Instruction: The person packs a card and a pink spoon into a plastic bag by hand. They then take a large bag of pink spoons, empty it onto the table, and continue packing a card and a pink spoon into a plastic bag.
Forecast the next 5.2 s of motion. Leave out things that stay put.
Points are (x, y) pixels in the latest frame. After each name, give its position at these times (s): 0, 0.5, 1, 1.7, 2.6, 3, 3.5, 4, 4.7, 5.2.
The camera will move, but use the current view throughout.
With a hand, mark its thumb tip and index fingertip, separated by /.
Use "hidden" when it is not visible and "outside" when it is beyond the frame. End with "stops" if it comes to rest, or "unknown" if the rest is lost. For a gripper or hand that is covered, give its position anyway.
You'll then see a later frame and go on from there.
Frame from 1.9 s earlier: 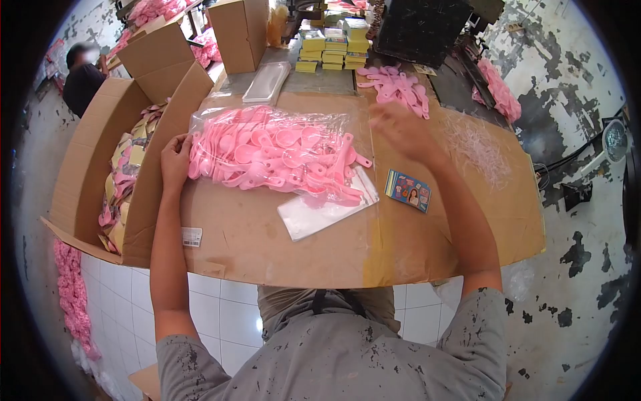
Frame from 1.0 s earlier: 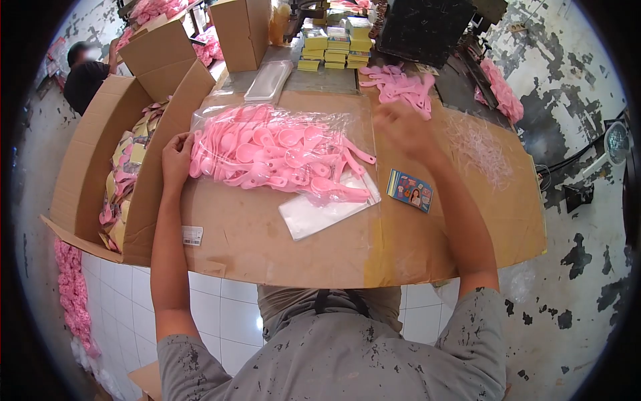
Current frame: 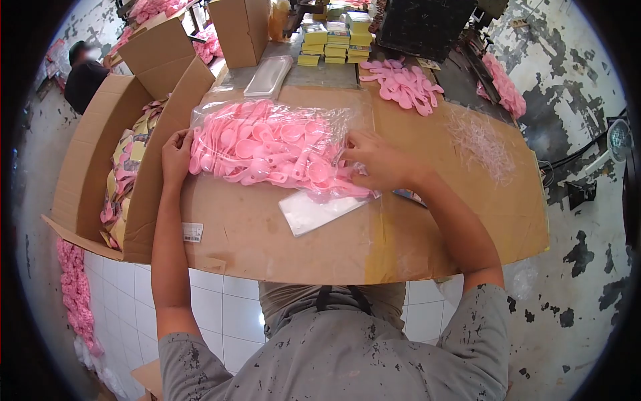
pink plastic spoon: (345, 164) (379, 117) hidden hidden hidden hidden hidden hidden hidden hidden
pink plastic spoon: (345, 187) (345, 187) (338, 187) (401, 108) (401, 108) (401, 108) hidden hidden hidden hidden
pink plastic spoon: hidden hidden hidden hidden hidden (359, 138) (383, 92) hidden hidden hidden
pink plastic spoon: hidden hidden hidden hidden hidden hidden (353, 154) (379, 113) hidden hidden
pink plastic spoon: hidden hidden hidden hidden hidden hidden hidden hidden (355, 153) (396, 60)
left hand: (190, 131)/(192, 131) (191, 132)/(192, 131) (189, 132)/(192, 132) (179, 126)/(196, 119) (178, 124)/(188, 117) (187, 127)/(191, 126) stops
right hand: (356, 176)/(342, 163) (401, 126)/(400, 116) (353, 194)/(349, 181) (350, 162)/(348, 151) (369, 149)/(352, 132) (370, 154)/(355, 137) (409, 98)/(402, 87) (398, 127)/(397, 116) (369, 156)/(365, 144) (399, 99)/(393, 79)

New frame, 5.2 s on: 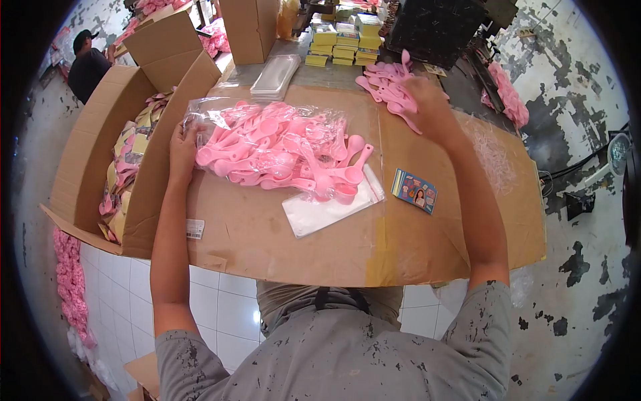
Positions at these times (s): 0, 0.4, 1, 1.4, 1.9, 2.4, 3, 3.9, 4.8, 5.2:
pink plastic spoon: (360, 163) (363, 162) (411, 100) hidden hidden hidden hidden hidden hidden hidden
right hand: (407, 105)/(403, 85) (381, 162)/(364, 150) (419, 108)/(418, 95) (365, 174)/(363, 165) (405, 118)/(405, 105) (367, 159)/(360, 152) (367, 158)/(348, 143) (373, 195)/(370, 178) (415, 109)/(419, 95) (355, 154)/(352, 143)

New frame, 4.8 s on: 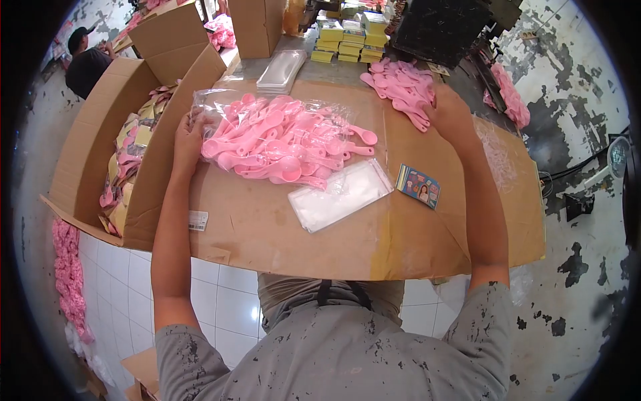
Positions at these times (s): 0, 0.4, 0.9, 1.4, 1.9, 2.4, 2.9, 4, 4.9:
small bunch of pink spoons: hidden hidden hidden hidden (345, 141) (364, 125) hidden hidden hidden
left hand: (202, 115)/(205, 111) (202, 114)/(205, 110) (198, 116)/(207, 112) (185, 115)/(198, 109) stops
right hand: (421, 106)/(424, 92) (361, 148)/(358, 137) (364, 140)/(358, 121) (386, 126)/(381, 118) (347, 147)/(347, 135) (389, 119)/(383, 108) (351, 142)/(354, 136) (349, 168)/(345, 155) (345, 158)/(347, 139)

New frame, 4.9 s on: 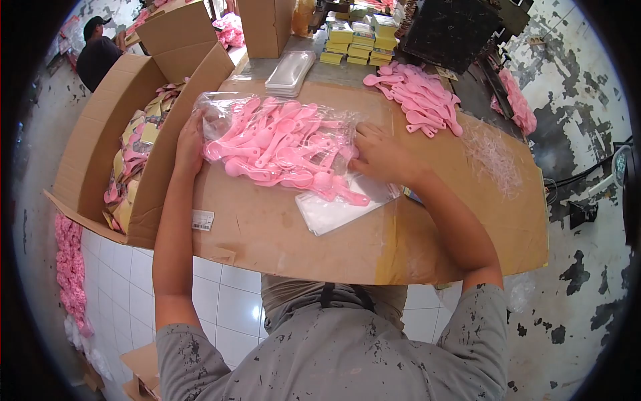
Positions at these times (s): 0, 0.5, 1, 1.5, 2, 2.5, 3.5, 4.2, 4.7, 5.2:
pink plastic spoon: (348, 193) (348, 193) (348, 193) (348, 193) (348, 193) (348, 193) (355, 172) hidden hidden hidden
pink plastic spoon: hidden hidden hidden hidden (370, 149) (357, 140) hidden hidden hidden hidden
pink plastic spoon: hidden hidden hidden hidden hidden hidden (330, 181) (390, 136) hidden hidden
pink plastic spoon: hidden hidden hidden hidden hidden hidden hidden hidden (336, 146) (376, 145)
left hand: (197, 112)/(208, 107) (198, 112)/(209, 108) (205, 110)/(216, 109) (203, 113)/(218, 109) (203, 114)/(217, 110) (204, 115)/(217, 109) (203, 116)/(219, 110) (225, 120)/(220, 107) (226, 118)/(231, 113) (220, 116)/(226, 108)
right hand: (353, 161)/(356, 143) (370, 148)/(368, 140) (356, 158)/(344, 145) (358, 156)/(357, 148) (426, 108)/(421, 91) (367, 154)/(367, 144) (371, 181)/(368, 165) (405, 145)/(409, 136) (353, 149)/(346, 130) (385, 148)/(384, 141)

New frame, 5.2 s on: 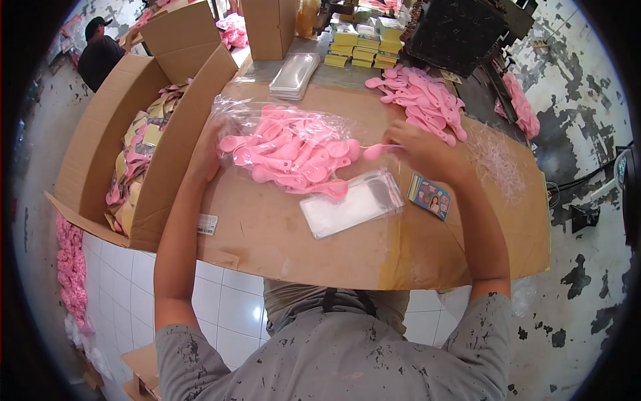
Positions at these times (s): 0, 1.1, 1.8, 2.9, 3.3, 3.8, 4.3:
small bunch of pink spoons: hidden hidden hidden (324, 174) (387, 131) hidden hidden
left hand: (223, 119)/(230, 111) (234, 119)/(245, 124) stops
right hand: (391, 153)/(390, 147) (379, 165)/(369, 149) (375, 178)/(373, 165) (372, 165)/(363, 144) (412, 142)/(409, 133) (349, 148)/(334, 130) (347, 151)/(338, 135)

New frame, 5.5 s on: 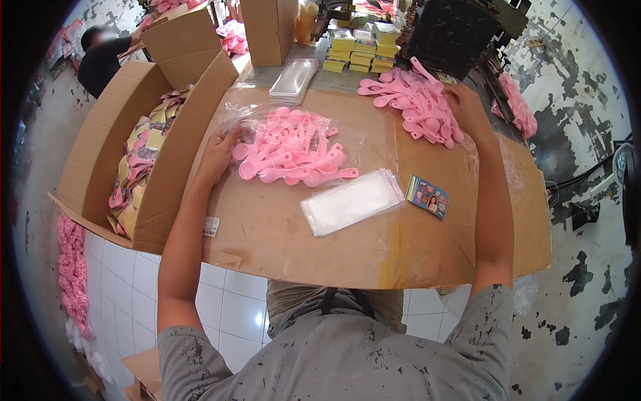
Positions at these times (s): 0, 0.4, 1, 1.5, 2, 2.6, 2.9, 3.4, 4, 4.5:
small bunch of pink spoons: hidden (334, 148) (410, 113) (419, 124) hidden hidden hidden hidden hidden hidden
small bunch of pink spoons: hidden hidden (341, 148) (336, 155) (359, 147) (420, 104) hidden hidden hidden hidden
pink plastic spoon: hidden hidden hidden hidden hidden hidden hidden hidden (324, 169) (335, 160)
right hand: (449, 95)/(445, 90) (344, 164)/(329, 149) (425, 101)/(419, 94) (351, 160)/(343, 147) (375, 152)/(372, 143) (433, 102)/(430, 87) (388, 138)/(377, 124) (375, 164)/(363, 153) (352, 165)/(344, 152) (354, 161)/(347, 146)

